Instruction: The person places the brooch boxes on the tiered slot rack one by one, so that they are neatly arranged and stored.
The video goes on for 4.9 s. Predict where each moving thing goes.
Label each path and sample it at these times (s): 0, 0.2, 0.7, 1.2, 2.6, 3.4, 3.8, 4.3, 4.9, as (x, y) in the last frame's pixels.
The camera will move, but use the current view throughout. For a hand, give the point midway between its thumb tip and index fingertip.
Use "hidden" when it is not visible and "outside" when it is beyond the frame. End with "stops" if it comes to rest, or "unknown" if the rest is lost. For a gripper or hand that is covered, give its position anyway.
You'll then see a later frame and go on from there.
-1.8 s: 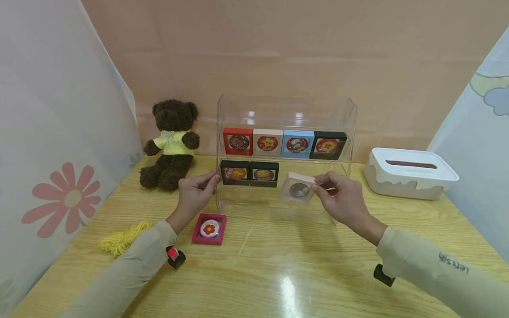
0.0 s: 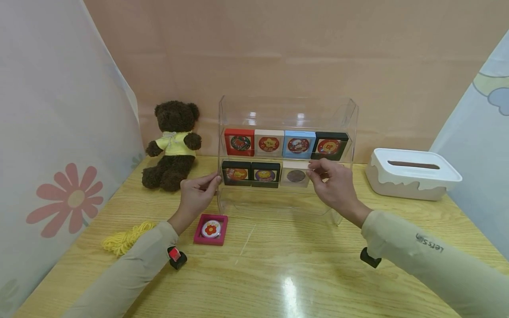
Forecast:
magenta brooch box with flower brooch: (211, 230) (211, 230) (211, 230) (211, 230) (211, 230) (211, 230) (210, 230) (220, 237) (235, 242)
right hand: (313, 170) (312, 171) (310, 173) (311, 173) (236, 236) (223, 230) (222, 228) (231, 237) (247, 243)

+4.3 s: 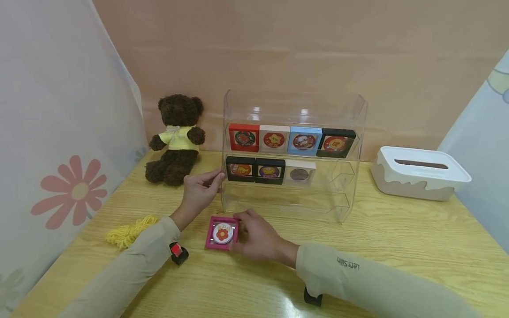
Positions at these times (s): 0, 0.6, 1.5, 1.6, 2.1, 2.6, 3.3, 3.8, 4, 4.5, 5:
magenta brooch box with flower brooch: (223, 233) (239, 240) (273, 228) (278, 224) (311, 194) (333, 177) (343, 159) (342, 158) (338, 162) (334, 169) (332, 174)
right hand: (234, 234) (250, 240) (289, 228) (296, 224) (333, 194) (358, 175) (369, 154) (366, 153) (362, 156) (355, 165) (352, 171)

